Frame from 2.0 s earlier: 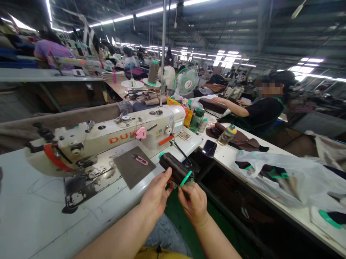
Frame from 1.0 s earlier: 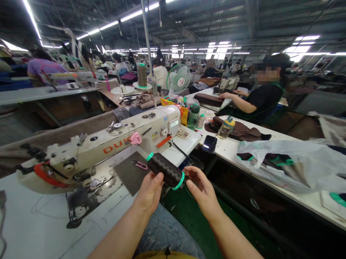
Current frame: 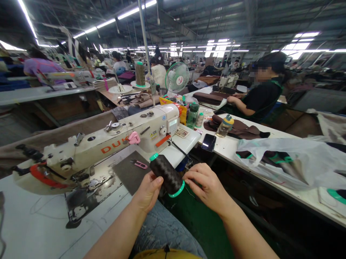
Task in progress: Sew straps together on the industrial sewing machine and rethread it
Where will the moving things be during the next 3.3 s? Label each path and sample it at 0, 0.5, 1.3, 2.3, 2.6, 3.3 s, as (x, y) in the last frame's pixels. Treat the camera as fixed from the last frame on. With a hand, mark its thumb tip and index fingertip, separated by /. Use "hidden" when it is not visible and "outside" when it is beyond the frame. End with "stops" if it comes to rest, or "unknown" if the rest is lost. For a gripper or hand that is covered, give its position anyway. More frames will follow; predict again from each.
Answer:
dark thread spool with green core: (167, 175) (167, 166) (169, 169) (159, 159) (162, 162) (167, 163)
left hand: (163, 177)/(167, 171) (162, 163)/(165, 163) (167, 170)/(167, 164) (153, 153)/(159, 156) (156, 155)/(162, 161) (162, 157)/(163, 163)
right hand: (187, 179)/(183, 180) (191, 175)/(188, 177) (185, 173)/(184, 173) (188, 179)/(188, 183) (206, 151)/(206, 156) (165, 152)/(171, 153)

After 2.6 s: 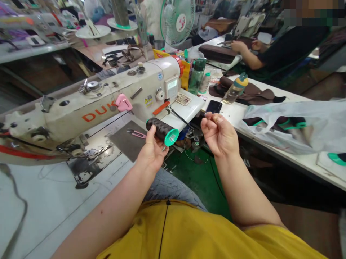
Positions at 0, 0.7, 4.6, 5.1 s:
dark thread spool with green core: (162, 132) (168, 132) (79, 4) (79, 4)
left hand: (153, 123)/(161, 130) (160, 125)/(163, 132) unknown
right hand: (214, 116)/(214, 122) (164, 120)/(171, 121) unknown

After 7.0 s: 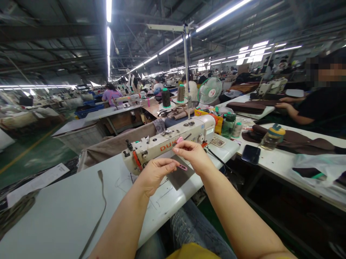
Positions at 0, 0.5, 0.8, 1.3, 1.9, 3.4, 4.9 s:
left hand: (178, 164)/(178, 164) (179, 165)/(178, 164) (179, 165)/(179, 164) (175, 155)/(175, 156) (171, 146)/(171, 146) (163, 124)/(159, 126) (165, 134)/(166, 134)
right hand: (173, 150)/(175, 151) (175, 148)/(178, 149) (176, 147)/(179, 148) (174, 158)/(173, 160) (171, 149)/(167, 153) (165, 128)/(162, 131) (169, 132)/(168, 134)

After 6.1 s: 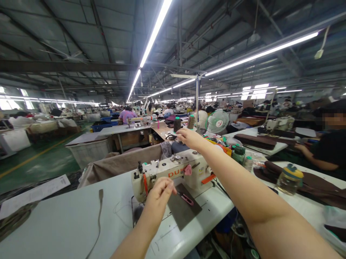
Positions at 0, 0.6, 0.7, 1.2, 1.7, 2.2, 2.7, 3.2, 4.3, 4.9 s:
left hand: (173, 182)/(173, 190) (178, 214)/(178, 209) (178, 216)/(178, 210) (145, 223)/(147, 220) (136, 215)/(134, 202) (136, 229)/(133, 212) outside/(123, 249) (122, 245)/(127, 237) (144, 222)/(147, 227) (139, 218)/(141, 221)
right hand: (178, 136)/(175, 136) (197, 155)/(192, 154) (195, 156)/(191, 154) (186, 192)/(183, 194) (187, 199)/(183, 197) (178, 202)/(177, 197) outside (163, 249)/(168, 258) (145, 204)/(148, 206) (143, 200)/(147, 203)

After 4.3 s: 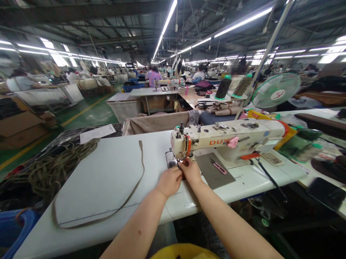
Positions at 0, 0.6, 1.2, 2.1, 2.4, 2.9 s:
left hand: (179, 175)/(182, 180) (176, 172)/(178, 175) (168, 165)/(170, 165) (182, 149)/(188, 148) (182, 161)/(187, 164) (193, 181)/(194, 181)
right hand: (180, 163)/(182, 165) (178, 159)/(181, 162) (178, 169)/(181, 172) (185, 176)/(185, 180) (185, 175)/(186, 178) (184, 171)/(186, 176)

